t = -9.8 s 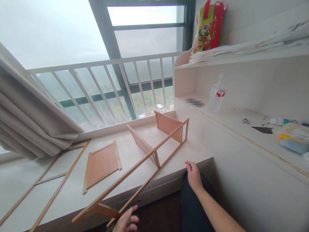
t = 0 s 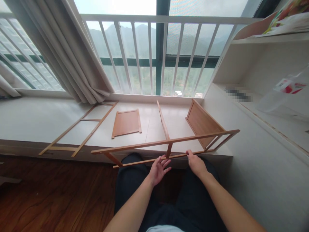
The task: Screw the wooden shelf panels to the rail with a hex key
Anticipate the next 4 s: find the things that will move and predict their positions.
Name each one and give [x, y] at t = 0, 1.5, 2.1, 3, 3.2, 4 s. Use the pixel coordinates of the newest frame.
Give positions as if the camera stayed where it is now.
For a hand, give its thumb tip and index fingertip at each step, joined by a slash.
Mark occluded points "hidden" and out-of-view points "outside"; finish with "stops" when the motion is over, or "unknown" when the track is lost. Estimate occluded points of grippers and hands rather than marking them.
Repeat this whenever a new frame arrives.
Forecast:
right hand: [188, 155]/[186, 155] [171, 160]/[166, 155] [169, 165]/[171, 166] [168, 164]/[169, 163] [167, 163]/[169, 163] [166, 160]/[169, 162]

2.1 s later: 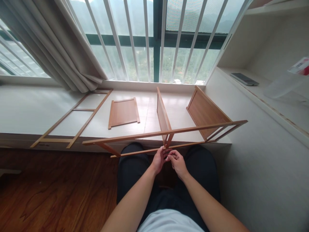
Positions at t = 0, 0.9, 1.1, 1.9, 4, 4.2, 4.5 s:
left hand: [163, 146]/[168, 145] [161, 145]/[165, 145] [162, 145]/[165, 145] [163, 145]/[166, 146] [164, 147]/[167, 150] [169, 154]/[169, 154] [170, 158]/[170, 159]
right hand: [168, 154]/[170, 155] [167, 153]/[168, 152] [166, 152]/[168, 152] [165, 150]/[168, 151] [169, 151]/[168, 156] [167, 155]/[169, 157] [168, 164]/[168, 154]

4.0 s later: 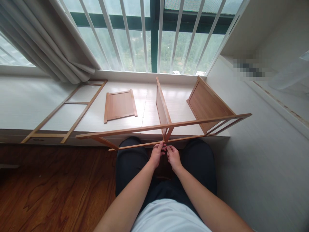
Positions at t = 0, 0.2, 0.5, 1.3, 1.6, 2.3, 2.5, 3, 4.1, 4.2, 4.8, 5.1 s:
left hand: [163, 141]/[165, 144] [167, 147]/[167, 147] [169, 152]/[169, 153] [166, 146]/[168, 148] [165, 145]/[167, 146] stops
right hand: [167, 145]/[166, 149] [165, 149]/[167, 150] [166, 157]/[166, 147] [168, 156]/[170, 151] [166, 155]/[167, 153] [167, 152]/[166, 152] stops

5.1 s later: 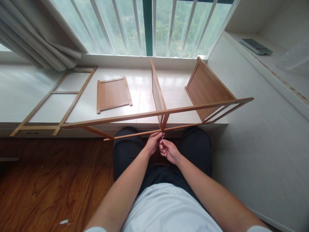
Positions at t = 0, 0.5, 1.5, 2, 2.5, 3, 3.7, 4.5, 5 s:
partly assembled wooden shelf frame: [162, 108] [162, 108] [161, 107] [162, 107] [162, 107] [162, 107] [162, 106] [163, 102] [164, 101]

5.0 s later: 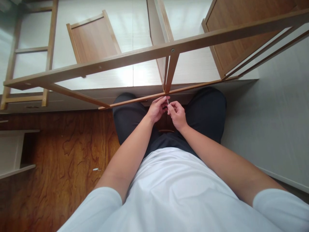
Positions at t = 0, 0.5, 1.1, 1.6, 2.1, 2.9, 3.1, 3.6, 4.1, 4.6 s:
partly assembled wooden shelf frame: [165, 46] [165, 45] [166, 45] [165, 51] [165, 57] [164, 59] [165, 60] [166, 56] [167, 47] [168, 44]
right hand: [168, 105]/[169, 108] [170, 102]/[169, 107] [168, 104]/[166, 107] [165, 107]/[165, 107] [165, 107]/[165, 108] [165, 106]/[164, 108] [162, 108]/[163, 109] [162, 109]/[164, 109] [166, 107]/[166, 108] [167, 106]/[166, 108]

